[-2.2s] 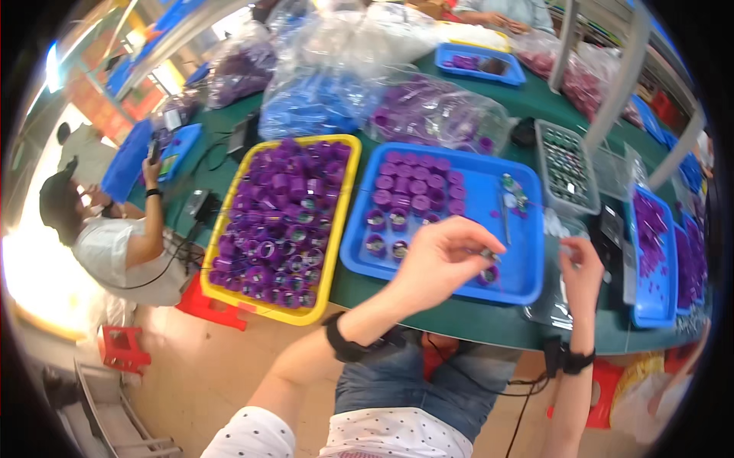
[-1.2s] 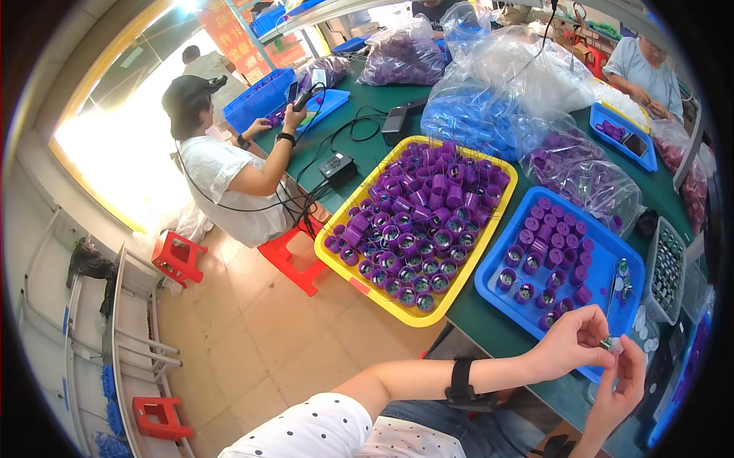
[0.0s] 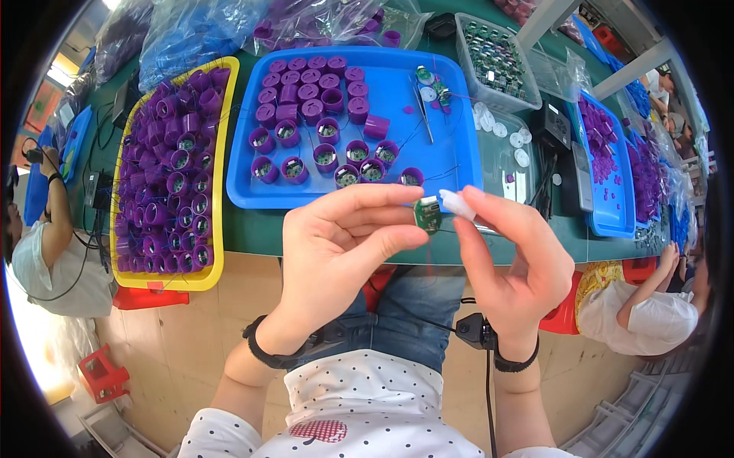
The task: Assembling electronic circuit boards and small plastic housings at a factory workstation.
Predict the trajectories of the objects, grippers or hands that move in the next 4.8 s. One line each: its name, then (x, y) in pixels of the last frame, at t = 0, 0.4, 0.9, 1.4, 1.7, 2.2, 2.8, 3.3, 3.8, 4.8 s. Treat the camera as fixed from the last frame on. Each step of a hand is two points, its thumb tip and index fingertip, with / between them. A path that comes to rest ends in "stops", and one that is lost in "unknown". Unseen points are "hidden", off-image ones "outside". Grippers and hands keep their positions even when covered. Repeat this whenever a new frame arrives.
green circuit board with wires: (428, 214) (440, 220) (452, 231) (450, 234) (453, 234) (463, 179) (477, 185) (526, 274) (470, 237) hidden
white plastic disc: (456, 205) (453, 215) (466, 230) (466, 234) (456, 245) (465, 196) (478, 199) (508, 286) hidden hidden
purple cylindrical housing: (312, 111) (312, 111) (312, 111) (312, 111) (312, 111) (314, 93) (318, 64) (448, 265) (445, 238) (450, 259)
left hand: (412, 236)/(417, 192) (425, 241)/(419, 196) (425, 252)/(417, 212) (431, 257)/(428, 219) (427, 258)/(429, 222) (371, 111)/(370, 98) (318, 74)/(328, 42) (412, 294)/(404, 223) (425, 271)/(406, 214) (430, 295)/(407, 254)
right hand: (467, 220)/(476, 186) (452, 239)/(462, 210) (461, 254)/(472, 229) (466, 254)/(470, 242) (465, 261)/(461, 247) (480, 204)/(475, 189) (490, 211)/(489, 195) (512, 323)/(543, 283) (478, 276)/(482, 261) (465, 291)/(464, 272)

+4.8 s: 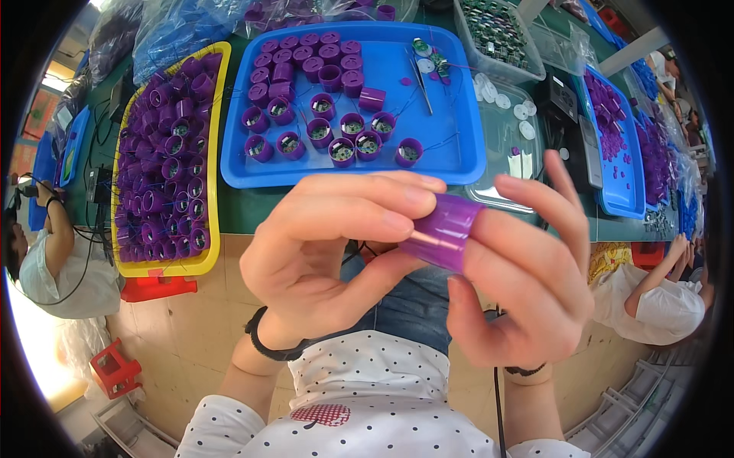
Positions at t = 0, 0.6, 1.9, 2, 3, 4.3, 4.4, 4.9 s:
purple cylindrical housing: (443, 231) (513, 270) (443, 207) (444, 208) (447, 212) (419, 175) (409, 171) (286, 83)
left hand: (422, 270)/(387, 223) (473, 282)/(495, 220) (424, 219)/(448, 181) (424, 220)/(450, 182) (405, 210)/(443, 181) (394, 186)/(418, 152) (390, 183)/(414, 148) (292, 92)/(288, 67)
right hand: (460, 266)/(457, 244) (475, 282)/(470, 268) (491, 201)/(458, 145) (475, 208)/(448, 153) (445, 199)/(425, 166) (412, 171)/(401, 146) (403, 166)/(394, 146) (520, 110)/(502, 104)

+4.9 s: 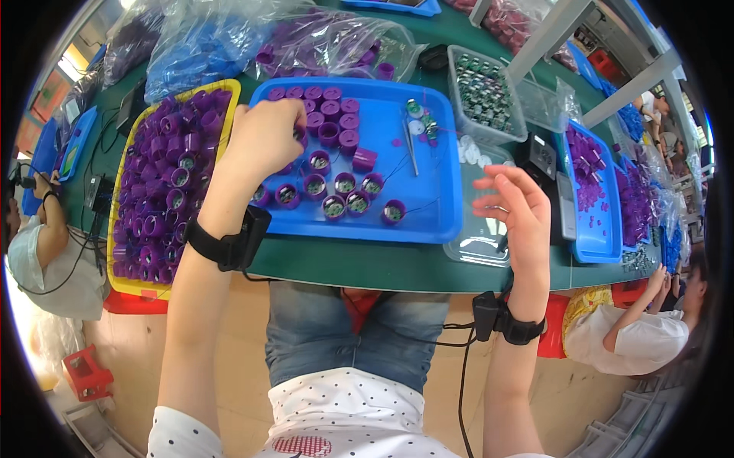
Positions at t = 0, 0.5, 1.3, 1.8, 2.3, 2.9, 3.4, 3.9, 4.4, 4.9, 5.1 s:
purple cylindrical housing: (298, 133) (305, 152) stops
green circuit board with wires: hidden hidden (467, 213) (446, 266) (434, 286) (433, 301) (427, 304) (409, 301) (412, 259) (460, 202) (465, 212)
white plastic disc: hidden (506, 185) (515, 219) (469, 260) (459, 290) (449, 297) (437, 306) (422, 309) (417, 273) (458, 217) (463, 226)
left hand: (301, 140)/(300, 114) (432, 130)/(434, 119) (444, 227)/(463, 232) (425, 276)/(444, 270) (415, 322)/(442, 319) (409, 319)/(411, 326) (403, 322)/(408, 326) (399, 324)/(411, 336) (400, 277)/(405, 242) (356, 107)/(356, 96) (363, 155)/(379, 141)
right hand: (505, 176)/(490, 169) (503, 192)/(507, 177) (519, 237)/(528, 195) (478, 278)/(492, 247) (456, 314)/(465, 282) (440, 331)/(454, 282) (430, 332)/(446, 295) (429, 305)/(422, 268) (433, 271)/(433, 252) (466, 231)/(467, 215) (471, 239)/(472, 224)

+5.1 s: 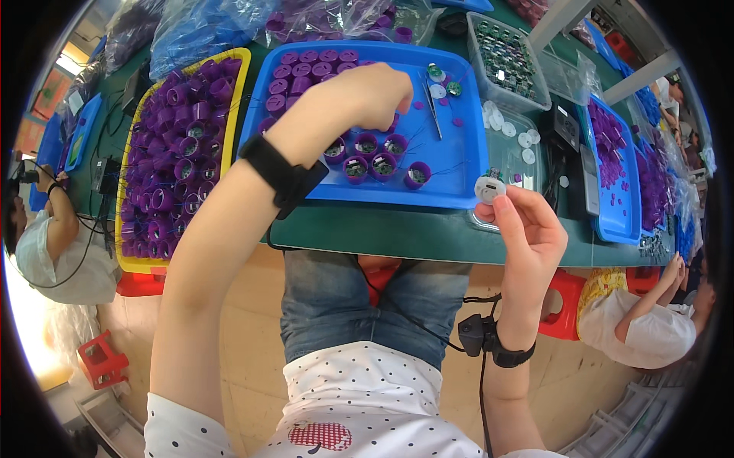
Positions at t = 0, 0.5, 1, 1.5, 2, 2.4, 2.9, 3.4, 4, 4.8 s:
green circuit board with wires: (492, 175) (519, 187) (517, 229) (474, 211) (456, 231) hidden hidden hidden hidden hidden
white plastic disc: (490, 190) (508, 204) (501, 244) (470, 230) hidden hidden hidden hidden hidden hidden
purple cylindrical housing: (391, 120) (440, 104) (451, 220) (444, 221) (441, 234) (436, 235) (441, 237) (525, 294) (444, 228) (439, 247)
left hand: (379, 118)/(396, 104) (388, 69)/(437, 70) (421, 256)/(429, 166) (435, 230)/(444, 200) (430, 237)/(436, 213) (422, 240)/(436, 220) (423, 247)/(452, 227) (487, 306)/(525, 239) (424, 234)/(450, 183) (415, 237)/(446, 220)
right hand: (498, 204)/(498, 188) (505, 228)/(521, 201) (491, 282)/(528, 251) (474, 257)/(490, 231) (477, 258)/(474, 244) (456, 268)/(452, 249) (455, 271)/(455, 259) (486, 283)/(473, 266) (469, 280)/(467, 219) (440, 235)/(425, 206)

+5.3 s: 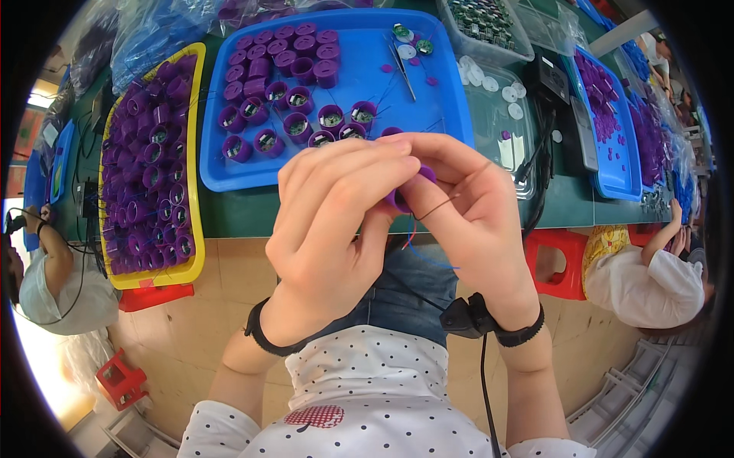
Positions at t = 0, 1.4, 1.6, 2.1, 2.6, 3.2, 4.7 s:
green circuit board with wires: hidden (401, 211) (396, 205) (383, 184) (378, 186) hidden hidden
purple cylindrical housing: (408, 190) (410, 214) (403, 211) (390, 191) (384, 188) (467, 233) (461, 212)
left hand: (378, 195)/(404, 163) (395, 211)/(404, 182) (392, 213)/(400, 181) (366, 194)/(386, 159) (375, 203)/(371, 165) (435, 250)/(452, 194) (437, 219)/(440, 176)
right hand: (408, 179)/(391, 141) (419, 212)/(391, 178) (415, 210)/(386, 181) (399, 191)/(373, 156) (389, 183)/(365, 153) (493, 221)/(403, 176) (491, 200)/(455, 166)

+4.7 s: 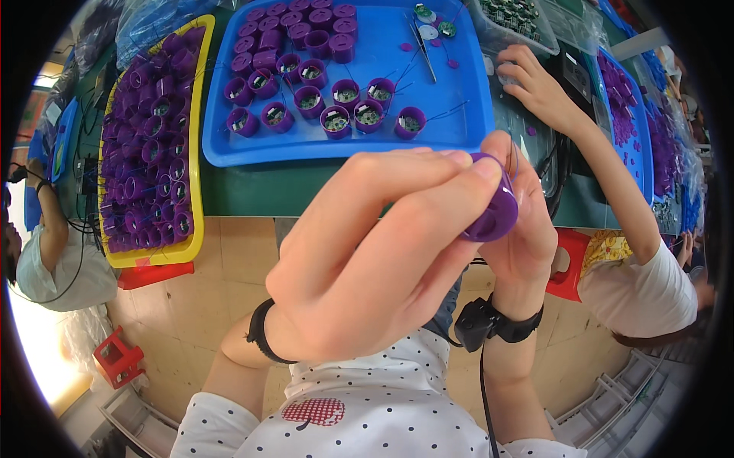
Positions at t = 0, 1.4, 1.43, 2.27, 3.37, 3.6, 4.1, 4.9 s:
purple cylindrical housing: (487, 204) (429, 176) (427, 174) (422, 183) (446, 180) (491, 203) (444, 186) hidden
left hand: (460, 209)/(475, 161) (405, 187)/(438, 141) (406, 187)/(438, 141) (395, 193)/(423, 149) (428, 190)/(419, 136) (470, 222)/(479, 177) (427, 210)/(449, 165) (333, 81)/(333, 47)
right hand: (519, 194)/(482, 153) (434, 165)/(441, 120) (430, 164)/(437, 122) (415, 165)/(404, 126) (455, 171)/(397, 128) (512, 201)/(449, 158) (453, 175)/(421, 137) (542, 110)/(533, 100)

